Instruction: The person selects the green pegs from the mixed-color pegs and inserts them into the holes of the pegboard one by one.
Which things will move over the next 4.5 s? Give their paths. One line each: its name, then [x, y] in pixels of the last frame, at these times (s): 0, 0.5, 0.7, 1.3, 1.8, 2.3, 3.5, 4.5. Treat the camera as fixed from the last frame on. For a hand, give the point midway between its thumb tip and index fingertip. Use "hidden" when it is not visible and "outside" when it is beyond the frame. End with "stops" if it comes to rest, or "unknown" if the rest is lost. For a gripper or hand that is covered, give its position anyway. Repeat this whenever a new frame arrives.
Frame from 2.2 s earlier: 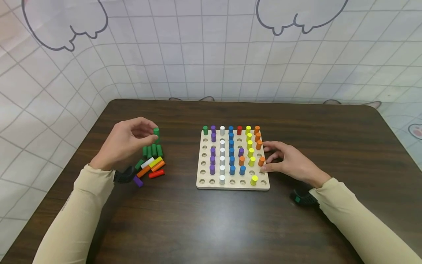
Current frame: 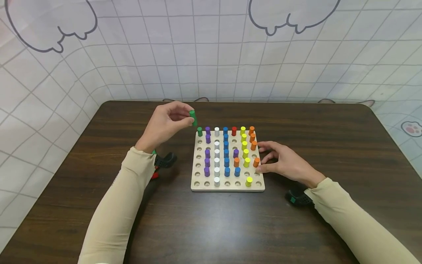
green wooden peg: [194, 119] [193, 119] [196, 122] [199, 128] [200, 134] [200, 138] stops
left hand: [194, 118] [193, 119] [195, 121] [199, 127] [199, 133] [199, 138] [200, 138] [191, 131]

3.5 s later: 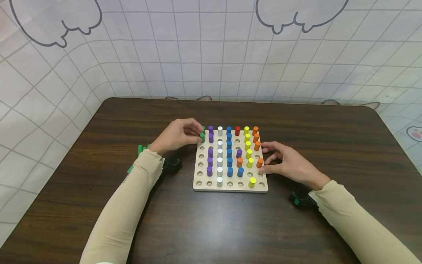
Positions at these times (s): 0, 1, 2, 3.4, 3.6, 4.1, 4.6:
left hand: [202, 136] [193, 130] [169, 129] [143, 149] [141, 153] [141, 160] [138, 163]

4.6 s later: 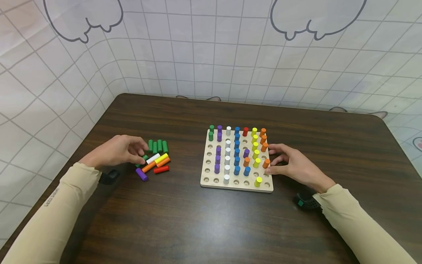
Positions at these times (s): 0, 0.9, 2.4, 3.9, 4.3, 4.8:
green wooden peg: [142, 161] [141, 155] [164, 143] [192, 136] [199, 136] [206, 137]
left hand: [148, 157] [147, 153] [167, 144] [193, 139] [199, 138] [206, 139]

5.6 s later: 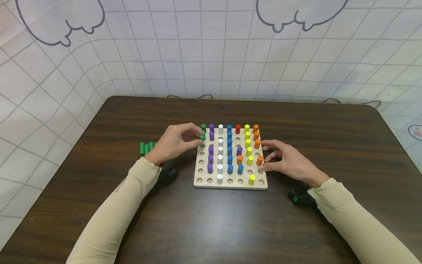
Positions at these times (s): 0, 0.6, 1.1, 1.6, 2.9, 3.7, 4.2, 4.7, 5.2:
left hand: [203, 139] [202, 140] [202, 142] [202, 141] [188, 132] [171, 131] [163, 132] [156, 130] [148, 135]

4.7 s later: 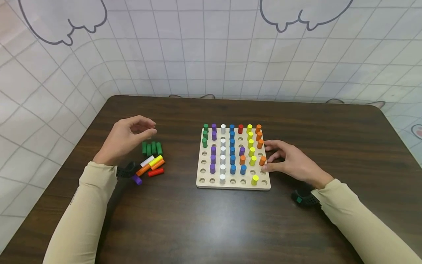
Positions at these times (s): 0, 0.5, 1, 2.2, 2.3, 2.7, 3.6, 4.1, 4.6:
left hand: [158, 130] [150, 135] [147, 139] [147, 142] [146, 142] [146, 143] [147, 142] [148, 140] [152, 138]

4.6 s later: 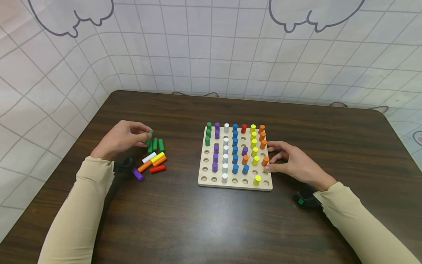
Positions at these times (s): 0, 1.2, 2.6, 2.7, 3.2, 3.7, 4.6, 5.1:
green wooden peg: [149, 138] [167, 135] [193, 133] [195, 132] [203, 137] [203, 142] [206, 148] [207, 149]
left hand: [154, 135] [170, 133] [196, 130] [198, 130] [204, 135] [204, 140] [205, 147] [206, 148]

